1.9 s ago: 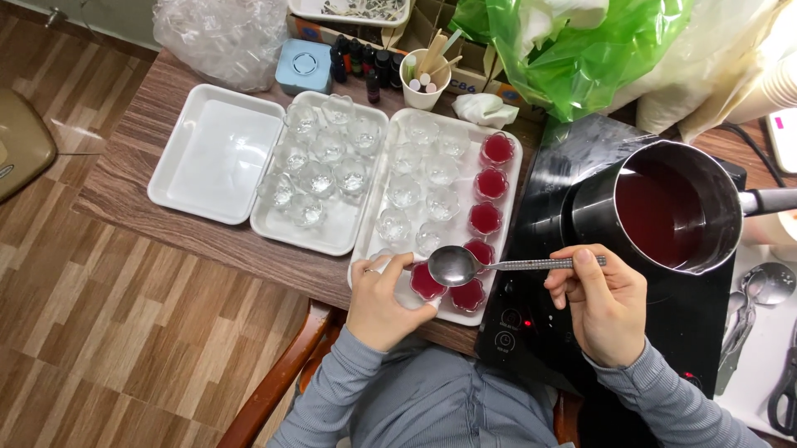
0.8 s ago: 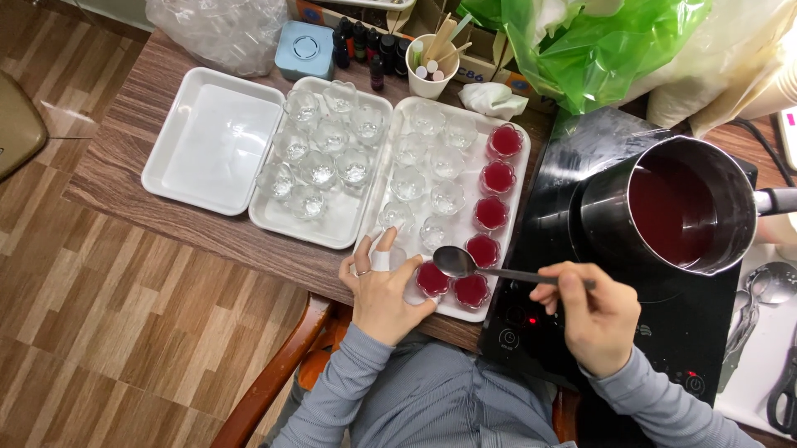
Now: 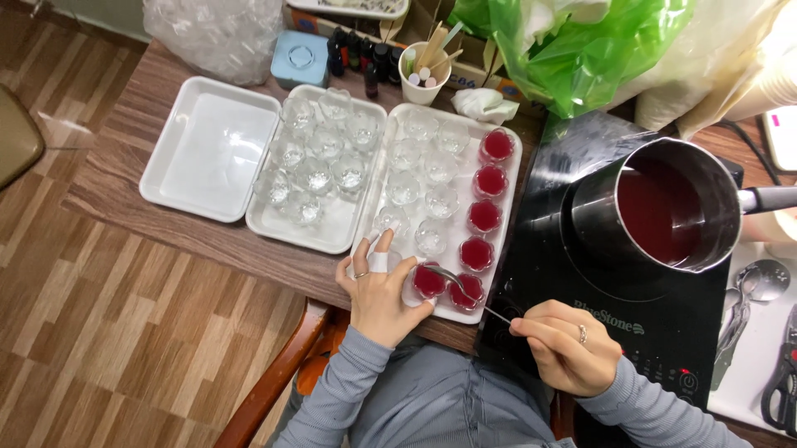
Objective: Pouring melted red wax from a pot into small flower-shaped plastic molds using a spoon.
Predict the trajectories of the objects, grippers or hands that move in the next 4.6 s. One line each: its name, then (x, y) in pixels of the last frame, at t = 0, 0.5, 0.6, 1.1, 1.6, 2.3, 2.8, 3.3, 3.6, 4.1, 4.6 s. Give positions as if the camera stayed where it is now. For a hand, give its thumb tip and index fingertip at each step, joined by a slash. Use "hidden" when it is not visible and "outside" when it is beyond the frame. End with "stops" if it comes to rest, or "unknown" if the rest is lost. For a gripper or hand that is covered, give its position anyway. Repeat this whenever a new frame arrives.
metal spoon: (483, 307) (486, 301) (489, 293) (506, 259) (504, 257) (501, 240) (479, 248) (476, 248) (490, 247) (616, 269) (739, 260)
flower-shaped plastic mold: (431, 236) (431, 236) (431, 236) (431, 236) (428, 234) (429, 237) (430, 235) (433, 233) (439, 224) (528, 253) (603, 256)
left hand: (429, 304)/(418, 265) (424, 307)/(407, 259) (418, 302)/(401, 250) (401, 248)/(413, 227) (409, 253)/(416, 239) (422, 256)/(432, 201) (427, 252)/(434, 198) (432, 254)/(438, 197) (435, 252)/(434, 186) (527, 283)/(518, 212) (597, 287)/(599, 227)
right hand: (523, 329)/(519, 319) (535, 317)/(527, 311) (548, 299)/(538, 296) (582, 249)/(558, 253) (581, 249)/(557, 250) (563, 242)/(542, 240) (516, 263)/(507, 258) (512, 263)/(504, 257) (546, 262)/(536, 257) (761, 288)/(709, 285) outside

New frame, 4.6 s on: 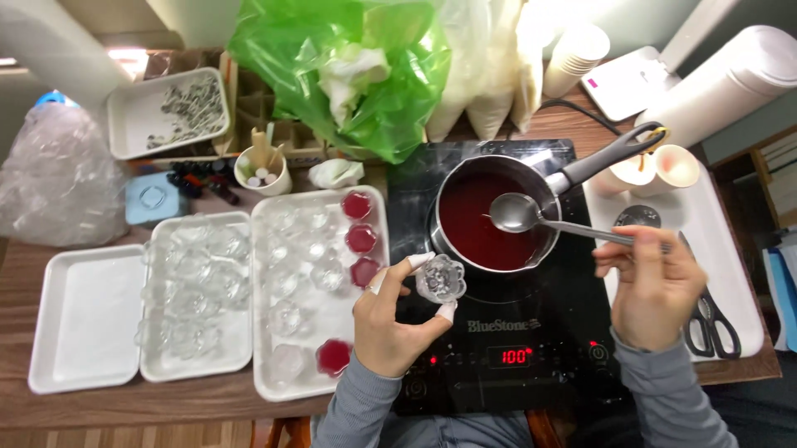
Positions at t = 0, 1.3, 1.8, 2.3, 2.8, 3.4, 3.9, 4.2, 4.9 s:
metal spoon: (567, 227) (577, 197) (575, 195) (581, 222) (596, 187) (558, 204) (560, 203) (584, 181) (570, 199)
flower-shaped plastic mold: (440, 279) (480, 238) (492, 213) (493, 213) (488, 222) (485, 228) (466, 216) (472, 211) (486, 213)
left hand: (450, 306)/(425, 255) (485, 264)/(451, 203) (503, 239)/(465, 173) (499, 240)/(461, 175) (498, 250)/(457, 190) (494, 257)/(451, 200) (477, 244)/(427, 189) (482, 240)/(435, 185) (497, 237)/(455, 178)
right hand: (645, 232)/(620, 236) (674, 193)/(649, 199) (679, 180)/(648, 194) (693, 234)/(662, 225) (705, 184)/(678, 202) (626, 193)/(604, 198) (636, 193)/(615, 197) (678, 171)/(656, 179) (673, 189)/(639, 199)

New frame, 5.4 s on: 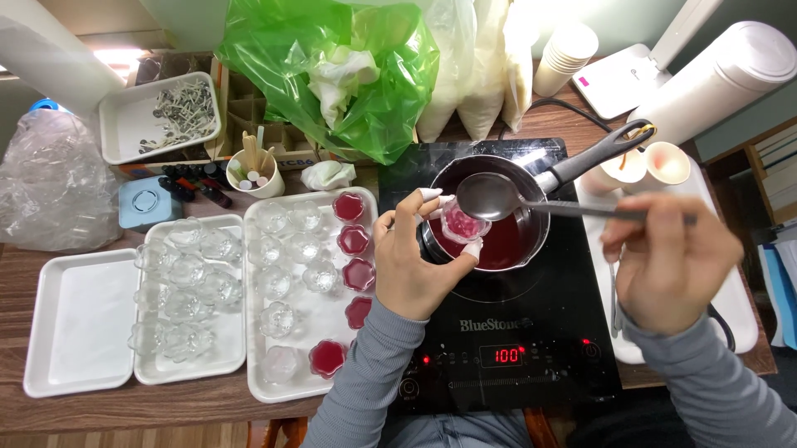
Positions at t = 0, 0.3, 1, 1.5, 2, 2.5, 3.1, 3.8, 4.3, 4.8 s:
metal spoon: (554, 208) (559, 190) (532, 216) (559, 178) (546, 192) (549, 224) (544, 211) (539, 204) (560, 180) (558, 198)
flower-shaped plastic mold: (463, 220) (451, 218) (438, 220) (448, 219) (459, 217) (458, 218) (426, 236) (433, 233) (465, 217) (469, 217)
left hand: (474, 249)/(429, 191) (463, 247)/(413, 195) (453, 249)/(402, 199) (461, 244)/(414, 195) (473, 240)/(426, 185) (469, 243)/(423, 189) (438, 264)/(383, 215) (445, 259)/(392, 211) (473, 244)/(431, 189) (477, 240)/(428, 185)
right hand: (664, 206)/(626, 211) (649, 184)/(624, 191) (599, 201)/(578, 206) (651, 164)/(626, 176) (646, 173)/(615, 184) (658, 238)/(630, 227) (608, 198)/(588, 203) (615, 192)/(595, 196) (657, 157)/(628, 172) (662, 186)/(626, 199)

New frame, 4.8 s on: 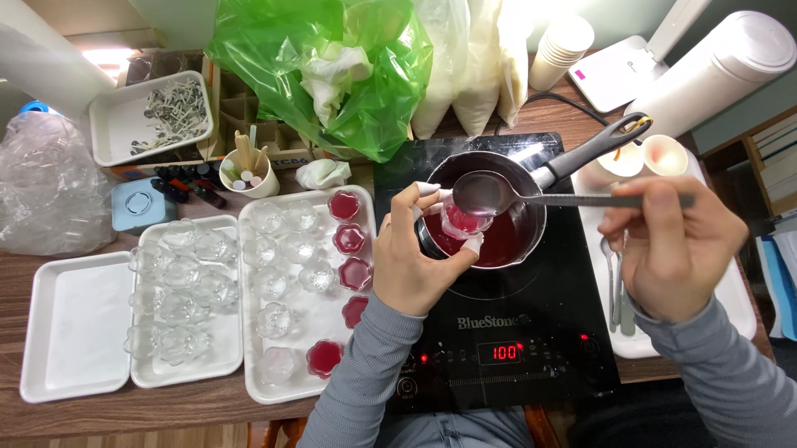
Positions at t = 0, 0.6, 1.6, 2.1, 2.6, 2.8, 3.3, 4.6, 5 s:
metal spoon: (554, 199) (572, 180) (528, 215) (561, 180) (545, 189) (547, 196) (545, 220) (532, 209) (561, 183)
flower-shaped plastic mold: (464, 219) (454, 218) (436, 216) (445, 215) (461, 218) (462, 218) (459, 217) (438, 214) (444, 214)
left hand: (473, 242)/(424, 187) (466, 242)/(419, 194) (453, 240)/(398, 197) (458, 239)/(408, 195) (475, 238)/(427, 191) (475, 237)/(426, 188) (471, 237)/(421, 190) (450, 238)/(399, 201) (457, 235)/(407, 198)
right hand: (658, 187)/(622, 199) (678, 171)/(654, 189) (595, 198)/(575, 204) (656, 163)/(629, 175) (643, 166)/(613, 180) (648, 180)/(613, 193) (657, 222)/(626, 217) (601, 196)/(581, 202) (649, 170)/(627, 180)

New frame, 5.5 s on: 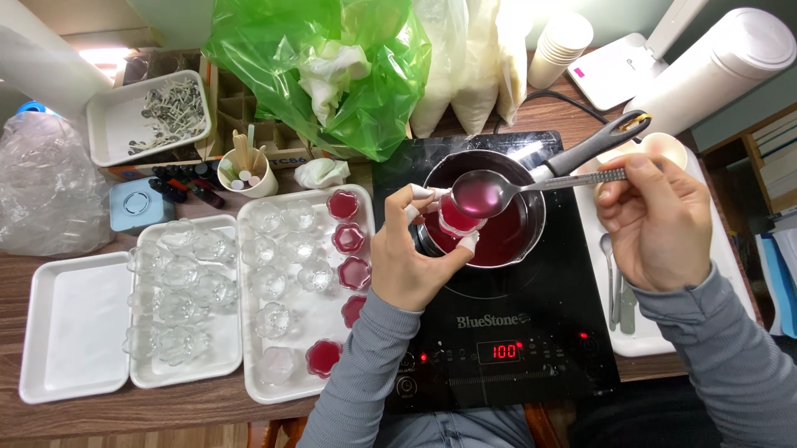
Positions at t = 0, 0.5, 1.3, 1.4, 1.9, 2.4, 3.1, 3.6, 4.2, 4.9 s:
metal spoon: (548, 184) (548, 207) (564, 177) (558, 186) (534, 205) (547, 189) (544, 192) (536, 226) (556, 186) (541, 199)
flower-shaped plastic mold: (460, 215) (459, 217) (452, 216) (449, 215) (445, 213) (443, 212) (460, 217) (455, 216) stops
left hand: (474, 235)/(422, 187) (470, 237)/(413, 171) (462, 243)/(407, 183) (460, 242)/(403, 185) (458, 239)/(401, 186) (456, 237)/(397, 187) (472, 237)/(421, 183) (466, 238)/(419, 186) (463, 241)/(412, 188) (462, 240)/(412, 190)
right hand: (643, 159)/(617, 175) (643, 196)/(615, 206) (652, 164)/(629, 175) (638, 170)/(616, 178) (598, 188)/(577, 195) (627, 176)/(606, 179) (643, 169)/(612, 183) (645, 245)/(630, 237) (640, 174)/(619, 179) (610, 182)/(590, 189)

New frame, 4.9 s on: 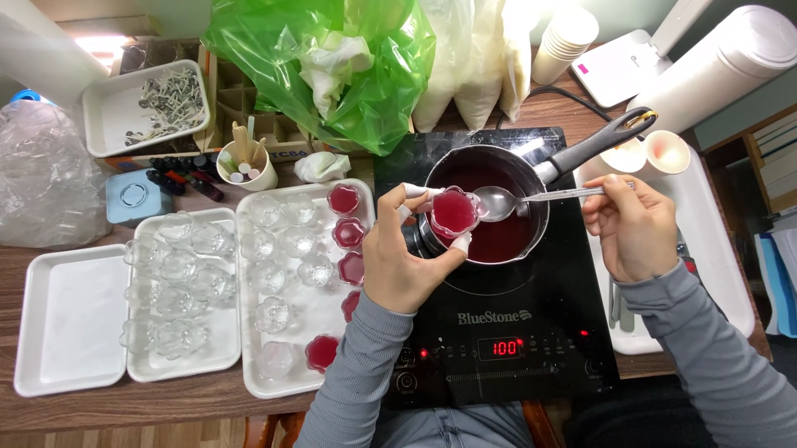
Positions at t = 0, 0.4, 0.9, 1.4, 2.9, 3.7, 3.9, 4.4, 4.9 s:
metal spoon: (544, 195) (571, 171) (551, 207) (545, 218) (573, 169) (551, 174) (564, 169) (547, 203) (577, 185)
right hand: (614, 178)/(594, 185) (669, 150)/(642, 163) (660, 197)/(633, 201) (657, 229)/(630, 224) (669, 147)/(642, 162) (654, 146)/(625, 162) (661, 147)/(637, 161) (609, 202)/(594, 203) (694, 181)/(657, 196)

